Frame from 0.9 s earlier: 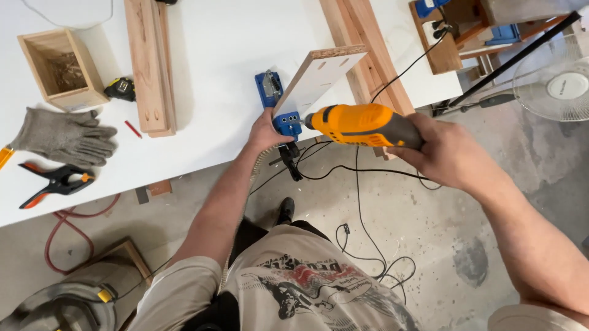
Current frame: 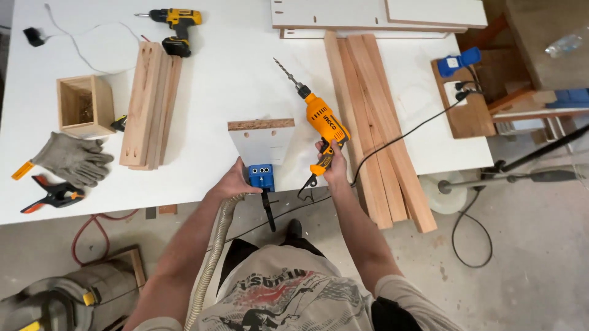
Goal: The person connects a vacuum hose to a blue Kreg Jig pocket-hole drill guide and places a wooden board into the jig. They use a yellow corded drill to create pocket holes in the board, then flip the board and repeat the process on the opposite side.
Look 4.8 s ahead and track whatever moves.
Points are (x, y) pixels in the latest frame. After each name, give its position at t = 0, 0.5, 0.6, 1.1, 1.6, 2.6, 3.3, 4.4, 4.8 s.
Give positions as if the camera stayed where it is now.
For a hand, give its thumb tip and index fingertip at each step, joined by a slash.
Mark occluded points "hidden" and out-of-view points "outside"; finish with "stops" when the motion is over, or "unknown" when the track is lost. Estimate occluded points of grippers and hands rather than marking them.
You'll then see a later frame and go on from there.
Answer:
yellow corded drill: (324, 121) (319, 102) (318, 103) (317, 107) stops
white chipboard panel with pocket holes: (261, 142) (262, 152) (263, 149) (272, 149) (270, 148) (260, 143) (260, 143) (263, 150) (254, 154)
left hand: (259, 194)/(246, 165) (261, 195)/(247, 158) (262, 194)/(248, 158) (257, 167)/(258, 161) (256, 168)/(254, 165) (259, 169)/(254, 161) stops
right hand: (332, 139)/(326, 140) (327, 117)/(322, 120) (326, 118)/(322, 127) (259, 126)/(258, 118) (244, 132)/(250, 121) (270, 166)/(274, 164) (271, 166)/(276, 166) (280, 141)/(269, 123) (322, 123)/(317, 131)

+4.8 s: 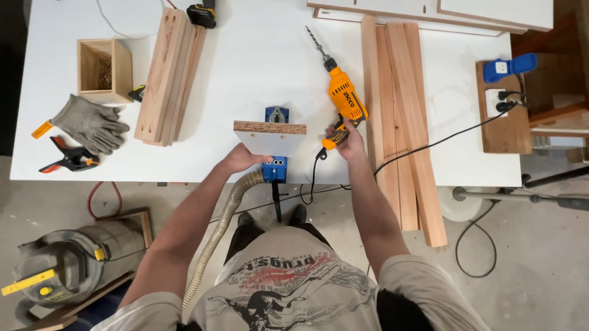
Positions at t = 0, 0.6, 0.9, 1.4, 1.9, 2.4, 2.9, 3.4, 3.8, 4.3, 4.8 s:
yellow corded drill: (344, 97) (373, 155) (363, 241) (308, 224) (297, 205) (283, 199) (292, 191) (296, 192) (295, 191) (366, 261) (367, 157)
white chipboard panel with pocket holes: (270, 140) (279, 129) (288, 129) (299, 129) (301, 128) (300, 130) (302, 133) (307, 140) (303, 136) (295, 132) (286, 128)
left hand: (275, 160)/(266, 142) (265, 185)/(255, 144) stops
right hand: (346, 114)/(339, 122) (367, 188)/(377, 187) (371, 288)/(391, 279) (318, 274)/(339, 261) (306, 250)/(330, 235) (293, 239)/(310, 229) (300, 232)/(322, 217) (307, 229)/(326, 213) (308, 228)/(324, 210) (377, 324)/(402, 320) (359, 180)/(358, 174)

